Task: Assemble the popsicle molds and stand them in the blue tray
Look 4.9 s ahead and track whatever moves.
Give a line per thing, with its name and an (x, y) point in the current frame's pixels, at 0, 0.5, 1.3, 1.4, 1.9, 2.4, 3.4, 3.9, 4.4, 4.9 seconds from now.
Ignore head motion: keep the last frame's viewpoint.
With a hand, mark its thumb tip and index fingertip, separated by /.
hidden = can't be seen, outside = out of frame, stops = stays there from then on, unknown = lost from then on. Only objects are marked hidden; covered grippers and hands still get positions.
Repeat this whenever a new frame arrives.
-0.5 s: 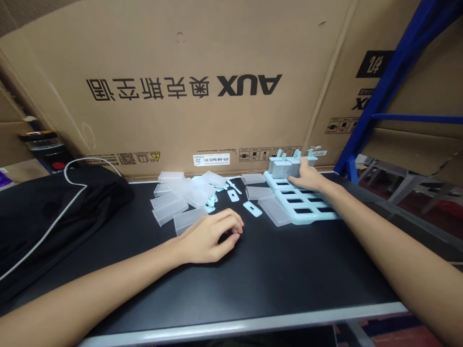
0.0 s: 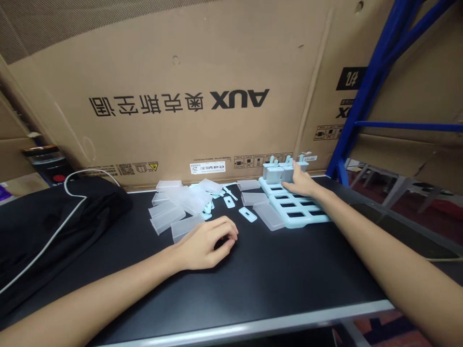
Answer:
clear plastic mold cup: (269, 216) (269, 216) (269, 216) (269, 216) (257, 227) (243, 244) (224, 226) (225, 231) (222, 233) (216, 231)
blue slotted mold lid: (247, 214) (247, 214) (242, 206) (244, 200) (245, 216) (250, 229) (235, 207) (233, 219) (233, 225) (230, 226)
left hand: (231, 241)/(236, 243) (227, 235)/(228, 235) (229, 237)/(228, 235) (229, 237)/(228, 235) (240, 246)/(234, 220) (248, 255)/(238, 231) (236, 247)/(230, 199) (238, 246)/(235, 200) (231, 251)/(232, 209) (226, 245)/(231, 213)
right hand: (282, 184)/(294, 163) (254, 195)/(257, 196) (246, 207)/(237, 202) (249, 201)/(243, 199) (237, 209)/(247, 212) (243, 231)/(247, 227) (238, 200)/(238, 193) (229, 213)/(235, 211) (228, 215)/(234, 215) (226, 217)/(234, 214)

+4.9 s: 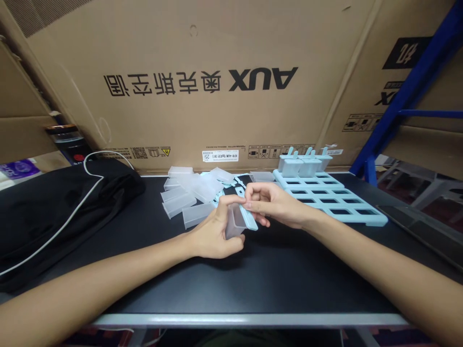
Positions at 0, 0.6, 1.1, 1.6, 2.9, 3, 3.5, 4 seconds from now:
clear plastic mold cup: (235, 222) (233, 224) (235, 243) (238, 246) (239, 233) (238, 231) (247, 223) (247, 222)
blue slotted mold lid: (248, 218) (247, 221) (248, 238) (249, 239) (249, 228) (248, 225) (249, 209) (247, 207)
blue popsicle stick: (240, 182) (240, 182) (240, 182) (240, 182) (250, 198) (253, 197) (273, 172) (267, 185)
left hand: (239, 236)/(248, 203) (248, 246)/(246, 208) (250, 261)/(257, 236) (255, 266)/(251, 240) (250, 251)/(254, 235) (249, 245)/(255, 232) (243, 228)/(237, 211) (246, 228)/(229, 212)
right hand: (244, 207)/(250, 206) (245, 210)/(245, 208) (246, 221)/(253, 218) (250, 202)/(246, 201) (261, 203)/(260, 204) (261, 207)/(260, 205) (261, 184)/(267, 178) (255, 199)/(257, 198)

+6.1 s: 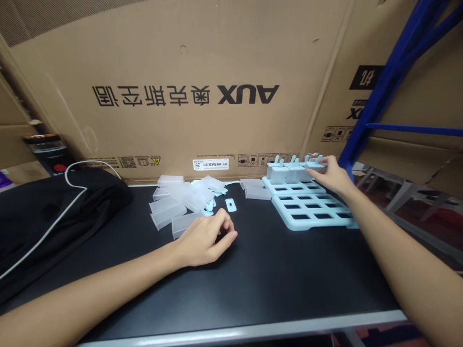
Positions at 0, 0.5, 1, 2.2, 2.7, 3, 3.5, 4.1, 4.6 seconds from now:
clear plastic mold cup: (258, 193) (258, 193) (258, 193) (255, 192) (251, 202) (252, 197) (251, 208) (245, 215) (242, 216)
blue slotted mold lid: (231, 204) (231, 204) (231, 204) (231, 204) (231, 204) (230, 204) (245, 230) (244, 229) (240, 232)
left hand: (234, 233)/(225, 230) (233, 234)/(227, 233) (233, 234)/(229, 233) (230, 232)/(232, 220) (236, 238)/(239, 231) (235, 237)/(239, 220) (237, 243)/(236, 240) (237, 237)/(229, 232) (234, 234)/(228, 231)
right hand: (307, 171)/(319, 163) (308, 169)/(321, 163) (302, 180)/(316, 165) (257, 196)/(256, 190) (259, 208)/(253, 197) (258, 201)/(251, 188) (256, 210)/(247, 194) (243, 221)/(250, 213) (240, 227)/(245, 214)

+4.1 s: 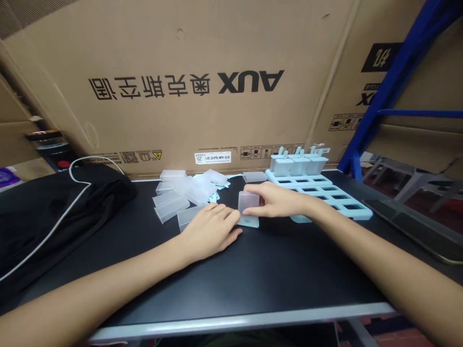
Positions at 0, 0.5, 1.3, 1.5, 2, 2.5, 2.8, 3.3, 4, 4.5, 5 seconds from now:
clear plastic mold cup: (249, 205) (244, 206) (244, 215) (242, 216) (243, 224) (240, 232) (236, 225) (226, 217) (227, 218) (232, 217) (285, 170)
blue slotted mold lid: (248, 221) (243, 224) (244, 228) (244, 230) (245, 234) (242, 224) (245, 220) (236, 204) (237, 204) (239, 203) (283, 159)
blue popsicle stick: hidden hidden hidden hidden hidden (223, 183) (244, 173) (258, 184) (251, 196) (244, 195) (287, 153)
left hand: (240, 229)/(233, 225) (238, 226)/(231, 223) (240, 230)/(231, 222) (238, 229)/(231, 219) (240, 235)/(243, 217) (236, 237)/(238, 233) (231, 233)/(239, 230) (229, 219)/(222, 220) (231, 221)/(219, 217) (233, 221)/(222, 217) (235, 229)/(233, 219)
right hand: (246, 213)/(254, 205) (243, 219)/(249, 206) (246, 223)/(249, 211) (245, 222)/(246, 211) (242, 188)/(236, 191) (233, 184)/(226, 179) (252, 183)/(249, 180) (250, 199)/(251, 192) (249, 212)/(236, 194) (251, 211)/(246, 203) (293, 162)/(292, 161)

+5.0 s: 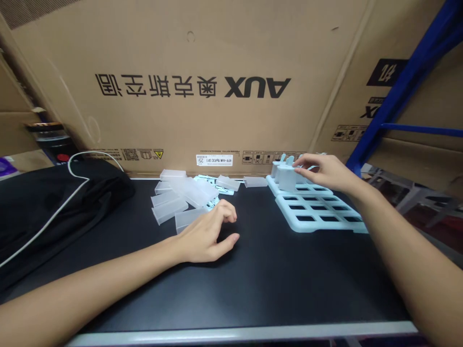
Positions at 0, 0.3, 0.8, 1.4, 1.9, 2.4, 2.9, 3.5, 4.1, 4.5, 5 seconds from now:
clear plastic mold cup: (187, 220) (187, 220) (187, 220) (187, 220) (187, 220) (187, 220) (204, 226) (227, 234) (228, 236) (230, 247) (213, 210)
blue slotted mold lid: hidden hidden hidden hidden hidden hidden hidden hidden (244, 202) (246, 204) (239, 217)
left hand: (234, 236)/(233, 225) (236, 242)/(235, 231) (235, 244)/(239, 234) (234, 245)/(239, 239) (235, 246)/(240, 242) (234, 238)/(236, 238) (227, 228)/(222, 228) (235, 242)/(235, 236) (241, 254)/(229, 224) (242, 272)/(232, 237) (199, 185)/(222, 200)
right hand: (295, 170)/(295, 169) (300, 171)/(296, 169) (296, 176)/(296, 174) (297, 175)/(296, 175) (296, 169)/(294, 162) (292, 170)/(298, 176) (255, 198)/(256, 183) (242, 208)/(231, 196) (248, 202)/(246, 202) (251, 204)/(250, 203) (244, 224)/(249, 222)

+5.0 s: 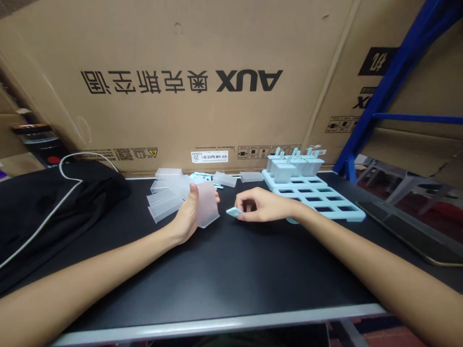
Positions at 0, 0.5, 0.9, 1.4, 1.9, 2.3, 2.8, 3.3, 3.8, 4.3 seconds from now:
clear plastic mold cup: (207, 204) (211, 200) (210, 198) (211, 208) (216, 218) (215, 221) (214, 225) (209, 216) stops
blue slotted mold lid: (234, 211) (235, 204) (232, 197) (230, 209) (230, 215) (235, 238) (227, 224) (222, 212) (217, 206) (216, 202)
blue popsicle stick: hidden hidden hidden hidden hidden hidden (220, 187) (226, 188) (230, 173) (219, 179)
left hand: (191, 180)/(217, 194) (221, 205)/(212, 190) (219, 203)/(210, 185) (223, 212)/(208, 203) (228, 222)/(234, 211) (238, 258)/(230, 247) (234, 242)/(228, 225) (230, 227)/(220, 212) (230, 215)/(222, 205) (229, 209)/(220, 201)
right hand: (240, 218)/(244, 216) (233, 205)/(232, 211) (233, 204)/(236, 192) (231, 209)/(233, 208) (235, 209)/(231, 208) (224, 194)/(220, 194) (228, 190)/(228, 189) (234, 191)/(233, 191) (234, 184)/(234, 181) (218, 195)/(215, 186)

